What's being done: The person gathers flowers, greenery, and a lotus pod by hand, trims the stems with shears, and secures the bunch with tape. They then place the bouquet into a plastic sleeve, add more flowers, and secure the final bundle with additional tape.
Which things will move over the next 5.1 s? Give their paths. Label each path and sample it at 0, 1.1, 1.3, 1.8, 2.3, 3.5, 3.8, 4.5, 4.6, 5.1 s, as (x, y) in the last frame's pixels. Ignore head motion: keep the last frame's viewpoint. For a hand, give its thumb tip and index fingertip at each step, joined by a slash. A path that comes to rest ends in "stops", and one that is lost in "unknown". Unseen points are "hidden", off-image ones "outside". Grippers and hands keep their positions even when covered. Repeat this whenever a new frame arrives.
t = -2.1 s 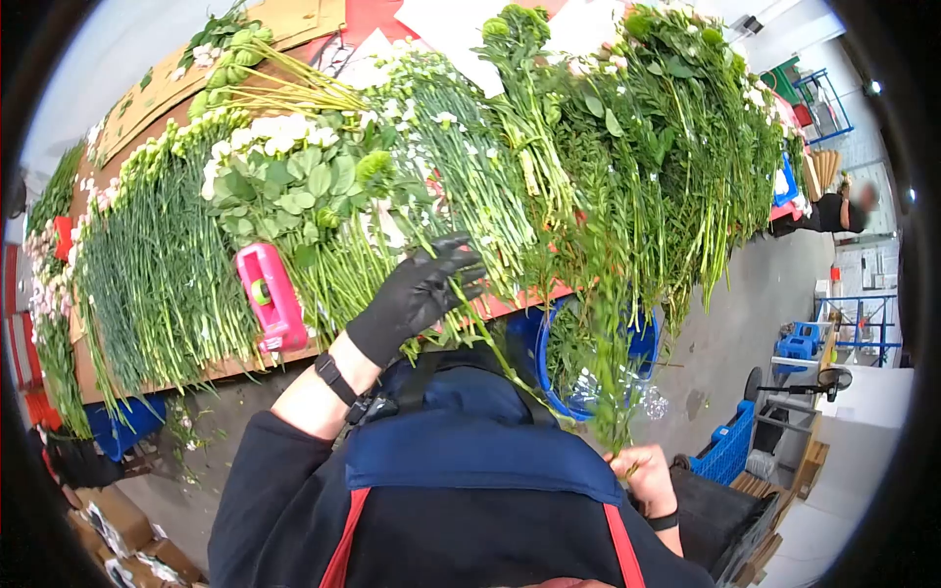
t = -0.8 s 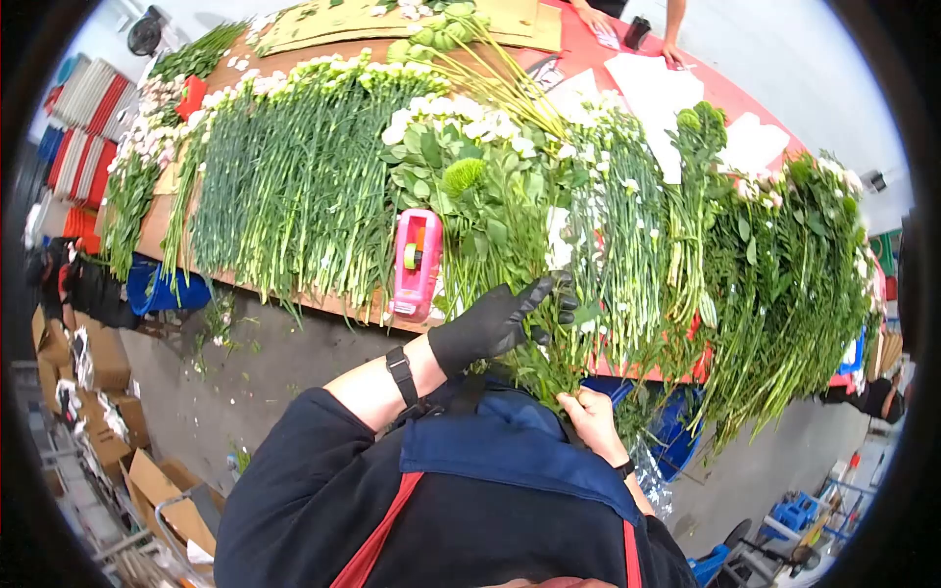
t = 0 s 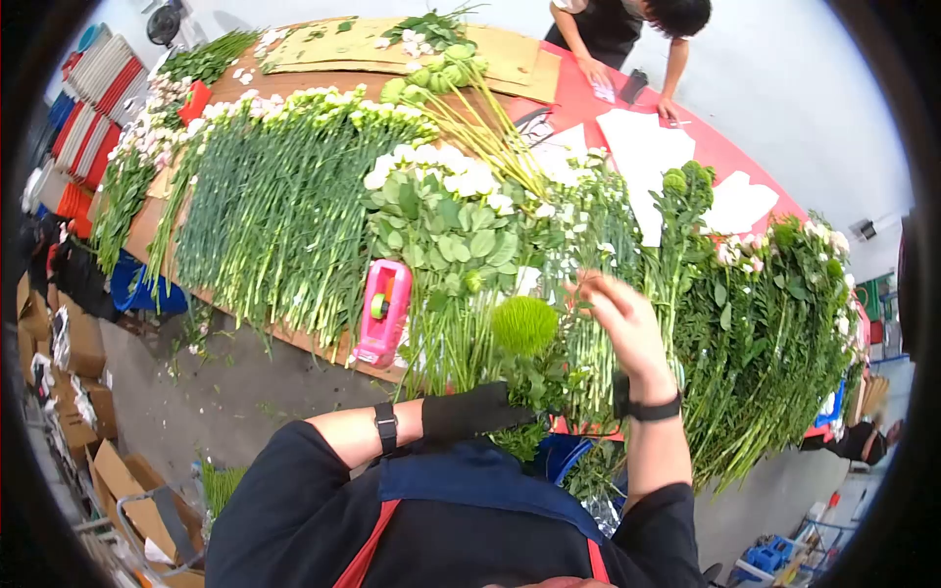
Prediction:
mixed bouquet of flowers and greenery: (532, 367) (535, 388) (524, 371) (508, 366) (500, 377) (478, 358) (477, 358) (460, 324) (461, 320) (463, 314)
left hand: (531, 415)/(527, 414) (526, 424)/(525, 427) (519, 418)/(516, 422) (511, 405)/(519, 403) (507, 411)/(515, 397) (474, 319)/(493, 322) (452, 285)/(475, 293) (458, 308)/(459, 302) (450, 312)/(445, 291) (465, 355)/(469, 333)
right hand: (588, 299)/(578, 283) (643, 320)/(639, 300) (654, 289)/(659, 260) (561, 344)/(546, 333) (555, 370)/(550, 365) (530, 491)/(543, 470) (549, 472)/(552, 468) (505, 458)/(505, 454) (508, 455)/(508, 452) (516, 457)/(516, 454)

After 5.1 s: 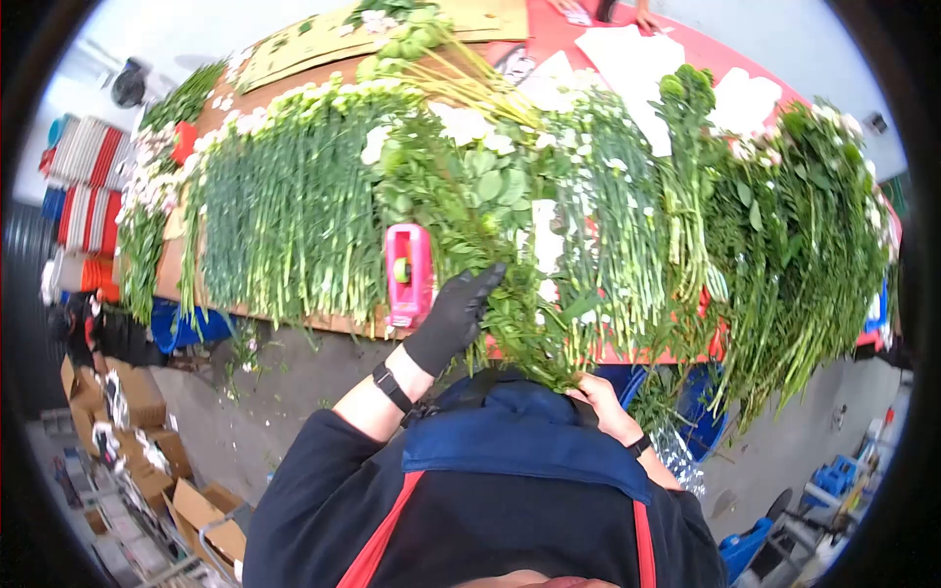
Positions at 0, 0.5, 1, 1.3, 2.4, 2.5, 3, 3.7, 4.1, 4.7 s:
mixed bouquet of flowers and greenery: (482, 257) (501, 241) (490, 229) (501, 233) (532, 229) (528, 228) (504, 232) (495, 213) (368, 265) (295, 293)
left hand: (493, 298)/(492, 275) (515, 245)/(527, 242) (500, 231)/(516, 233) (526, 235)/(541, 237) (568, 272)/(578, 253) (563, 270)/(573, 252) (543, 262)/(546, 253) (488, 316)/(485, 299) (385, 257)/(414, 251) (310, 312)/(343, 302)
right hand: (566, 394)/(565, 391) (621, 234)/(628, 241) (630, 237)/(638, 244) (668, 265)/(668, 259) (600, 276)/(602, 270) (609, 270)/(610, 266) (631, 254)/(640, 235) (540, 310)/(536, 301) (522, 260)/(531, 264) (541, 270)/(545, 272)

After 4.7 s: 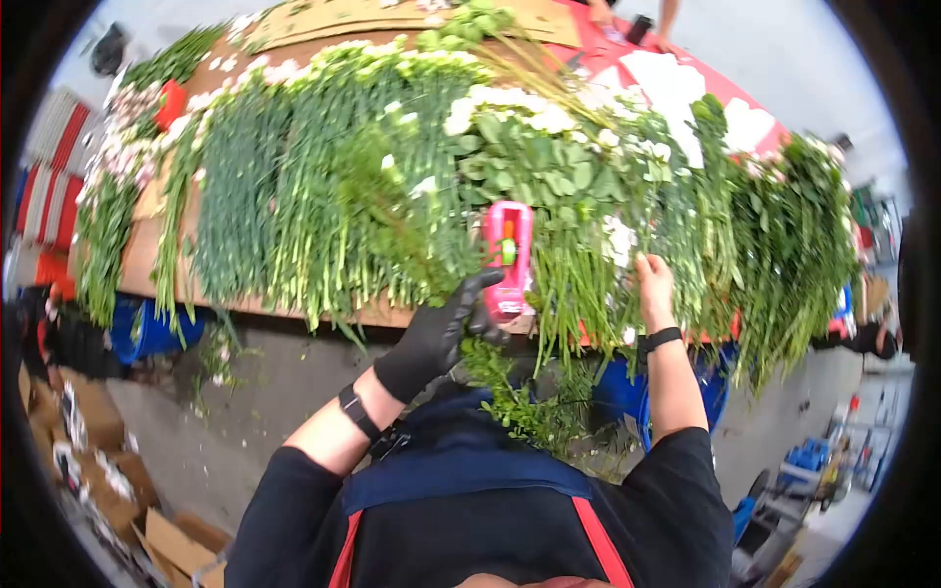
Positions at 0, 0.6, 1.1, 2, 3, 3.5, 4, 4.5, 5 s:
mixed bouquet of flowers and greenery: (434, 265) (456, 270) (490, 244) (483, 192) (398, 168) (363, 174) (307, 240) (167, 343) (146, 341)
left hand: (474, 287)/(503, 277) (507, 292)/(514, 313) (530, 309)/(537, 279) (512, 277)/(532, 255) (448, 176)/(476, 189) (411, 183)/(440, 190) (338, 256)/(374, 255) (183, 341)/(205, 330) (152, 339)/(175, 318)
right hand: (636, 256)/(635, 259) (667, 294)/(658, 301) (573, 329)/(567, 329) (535, 251)/(531, 256) (551, 109)/(552, 114) (559, 86)/(563, 88) (408, 338)/(413, 332) (445, 186)/(456, 184) (227, 345)/(225, 340)

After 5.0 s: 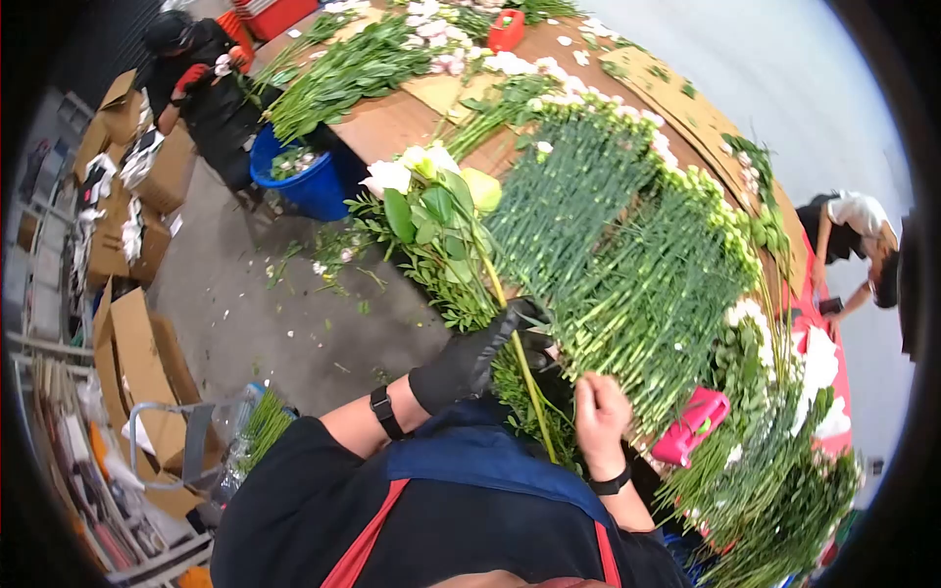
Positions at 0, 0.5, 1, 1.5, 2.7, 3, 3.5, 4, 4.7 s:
mixed bouquet of flowers and greenery: (470, 287) (439, 225) (353, 177) (346, 143) (282, 147) (289, 136) (315, 121) (319, 127) (486, 270)
left hand: (511, 309)/(536, 306) (474, 227)/(496, 234) (377, 177)/(396, 180) (355, 146)/(383, 162) (297, 153)/(312, 155) (307, 146)/(322, 148) (324, 125)/(345, 133) (330, 140)/(344, 146) (501, 352)/(518, 355)
right hand: (584, 384)/(586, 378) (558, 266)/(557, 271) (511, 219)/(519, 223) (370, 172)/(375, 165) (488, 135)/(487, 138) (469, 133)/(480, 135) (373, 162)/(375, 160) (421, 166)/(433, 164) (479, 407)/(499, 399)

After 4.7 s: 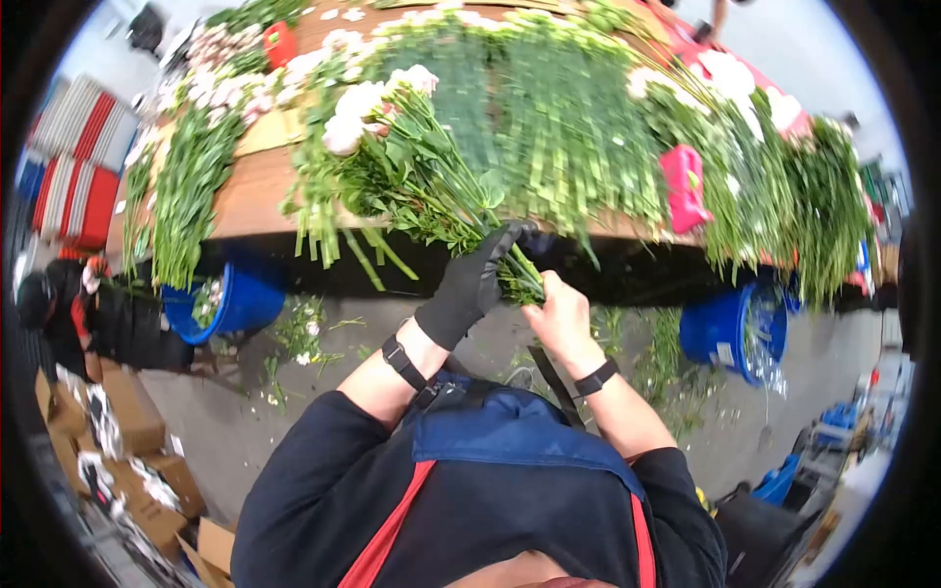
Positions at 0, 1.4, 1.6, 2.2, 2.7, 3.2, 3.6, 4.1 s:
mixed bouquet of flowers and greenery: (434, 198) (729, 215) (751, 235) (729, 217) (755, 223) (780, 225) (811, 226) (875, 203)
left hand: (505, 244)/(519, 236) (726, 236)/(712, 231) (744, 252)/(731, 249) (721, 233)/(710, 224) (753, 236)/(734, 235) (775, 245)/(762, 231) (798, 243)/(800, 227) (838, 223)/(846, 211)
right hand: (531, 304)/(538, 283) (733, 239)/(730, 240) (729, 227)/(725, 212) (709, 251)/(704, 256) (777, 243)/(763, 241) (773, 241)/(766, 240) (829, 274)/(836, 256) (872, 249)/(874, 246)

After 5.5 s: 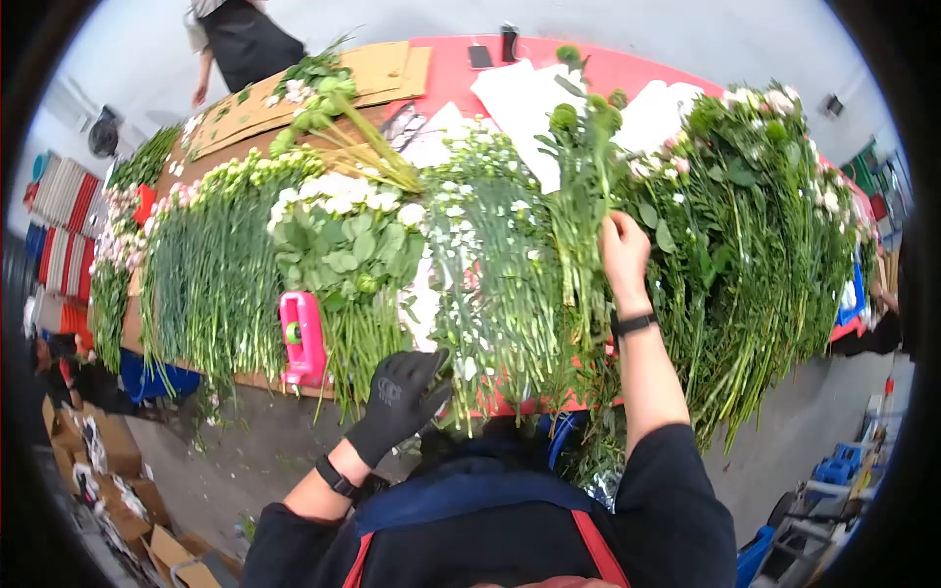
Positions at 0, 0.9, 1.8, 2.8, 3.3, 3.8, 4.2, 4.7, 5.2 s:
green pompom dianthus stem: (604, 198) (307, 327) hidden hidden hidden hidden hidden hidden hidden
slim flower bundle in grey and clear wrap: hidden (333, 584) (333, 584) (329, 581) (324, 587) (297, 575) (297, 570) (254, 567) (98, 404)
wide rose bundle in grey wrap with red label: hidden (278, 576) (278, 576) (278, 576) (283, 578) (274, 587) outside (180, 510) (83, 347)
left hand: (448, 388)/(448, 350) (371, 383)/(379, 384) unknown
right hand: (606, 220)/(607, 218) (409, 381)/(420, 381) unknown

